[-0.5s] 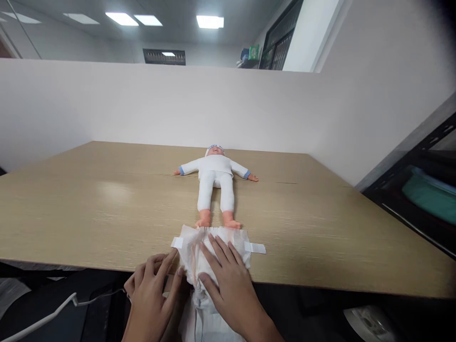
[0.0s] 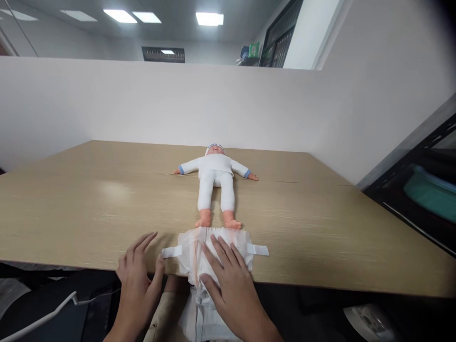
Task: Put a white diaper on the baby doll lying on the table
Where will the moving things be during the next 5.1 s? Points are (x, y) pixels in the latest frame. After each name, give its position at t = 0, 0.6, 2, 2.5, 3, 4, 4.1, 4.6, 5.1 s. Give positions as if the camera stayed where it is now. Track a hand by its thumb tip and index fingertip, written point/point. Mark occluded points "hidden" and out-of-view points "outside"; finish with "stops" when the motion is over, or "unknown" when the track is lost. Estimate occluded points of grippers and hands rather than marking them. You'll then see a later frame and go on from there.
white disposable diaper: (212, 277) (211, 265) hidden (215, 197) (215, 197) (213, 199) (213, 200) (216, 176) (214, 177)
baby doll in white outfit: (215, 176) (215, 176) (213, 159) (213, 163) (214, 171) stops
left hand: (159, 253)/(157, 233) (207, 217)/(231, 214) (226, 168)/(233, 156) (224, 182)/(228, 170) (189, 202)/(201, 201) (198, 211)/(202, 208) (196, 207)/(201, 206) (205, 161)/(204, 166) (209, 160)/(205, 167)

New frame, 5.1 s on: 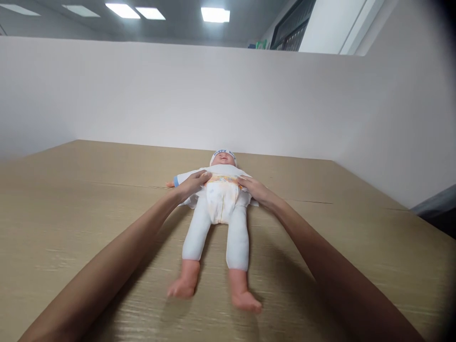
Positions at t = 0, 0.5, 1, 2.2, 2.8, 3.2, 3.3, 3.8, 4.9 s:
white disposable diaper: (222, 199) (225, 212) (224, 213) (222, 218) (220, 216) (220, 217) (220, 217) (222, 220) (223, 221)
left hand: (215, 173)/(208, 182) (209, 173)/(203, 178) (199, 197)/(207, 188) (251, 214)/(244, 198) (251, 215)/(243, 199) (250, 215)/(243, 199) (250, 216)/(243, 198) (248, 214)/(243, 196) (251, 214)/(245, 191)
right hand: (234, 177)/(232, 185) (252, 184)/(249, 181) (250, 214)/(242, 194) (272, 205)/(272, 216) (251, 216)/(261, 219) (254, 215)/(264, 225) (256, 212)/(265, 224) (244, 196)/(247, 205) (254, 216)/(242, 197)

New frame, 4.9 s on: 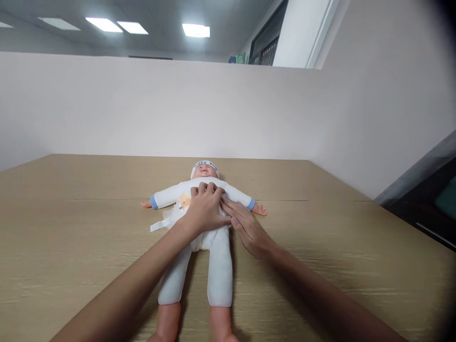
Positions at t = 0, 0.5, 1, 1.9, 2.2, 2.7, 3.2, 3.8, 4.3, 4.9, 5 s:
left hand: (231, 217)/(225, 195) (169, 208)/(170, 204) (165, 222)/(160, 223) (172, 192)/(172, 186) (185, 187)/(188, 184) (182, 196)/(184, 192) (184, 197)/(182, 198) (187, 251)/(182, 249) (197, 239)/(182, 245) (195, 242)/(184, 243) (194, 242)/(184, 242)
right hand: (232, 219)/(220, 201) (217, 208)/(207, 192) (183, 200)/(180, 191) (183, 194)/(175, 199) (185, 201)/(191, 200) (190, 192)/(199, 199) (195, 193)/(199, 192) (208, 266)/(205, 268) (208, 243)/(212, 252) (209, 256)/(206, 247) (208, 255)/(206, 247)

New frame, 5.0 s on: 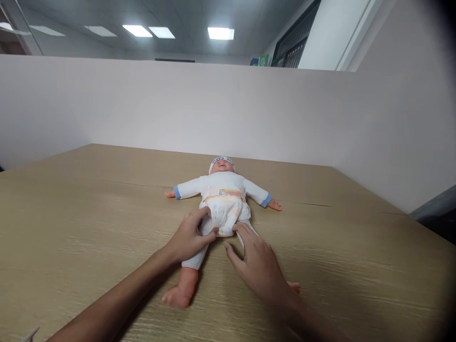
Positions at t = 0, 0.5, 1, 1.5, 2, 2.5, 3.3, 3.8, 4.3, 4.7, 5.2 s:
left hand: (218, 228)/(208, 227) (218, 227)/(206, 217) (217, 221)/(209, 219) (216, 226)/(208, 218) (218, 225)/(211, 219) (218, 222)/(209, 217) (218, 225)/(214, 226) (217, 223)/(213, 226) (217, 223)/(212, 224) (212, 217)/(207, 217) (211, 219)/(200, 214)
right hand: (229, 241)/(228, 235) (233, 238)/(231, 234) (227, 243)/(225, 233) (233, 234)/(241, 229) (223, 245)/(226, 228) (227, 236)/(234, 226) (237, 229)/(244, 229) (239, 228)/(244, 232) (234, 233)/(236, 234) (228, 231)/(232, 237) (229, 231)/(233, 236)

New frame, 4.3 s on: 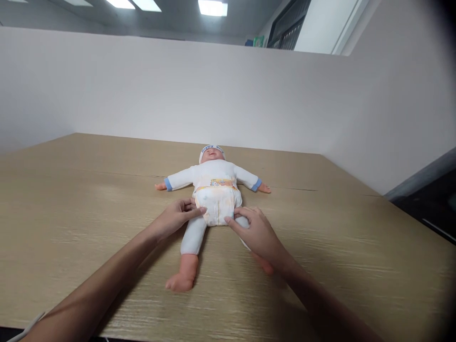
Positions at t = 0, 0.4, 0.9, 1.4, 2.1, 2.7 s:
left hand: (210, 208)/(207, 209) (206, 202)/(202, 203) (205, 204)/(195, 201) (206, 205)/(203, 207) (202, 199)/(196, 202) (184, 174)/(178, 172)
right hand: (228, 216)/(229, 218) (222, 214)/(225, 220) (223, 215)/(227, 219) (223, 214)/(225, 218) (225, 210)/(229, 214) (254, 181)/(256, 177)

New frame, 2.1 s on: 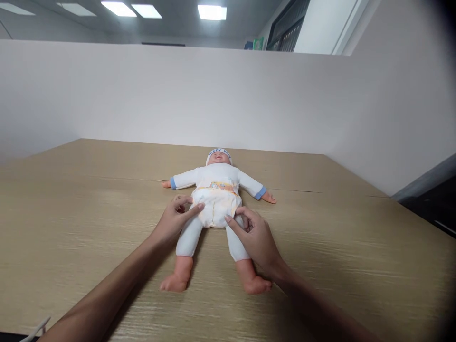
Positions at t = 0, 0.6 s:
left hand: (204, 204)/(198, 206) (186, 178)/(181, 176)
right hand: (228, 215)/(232, 218) (257, 184)/(259, 179)

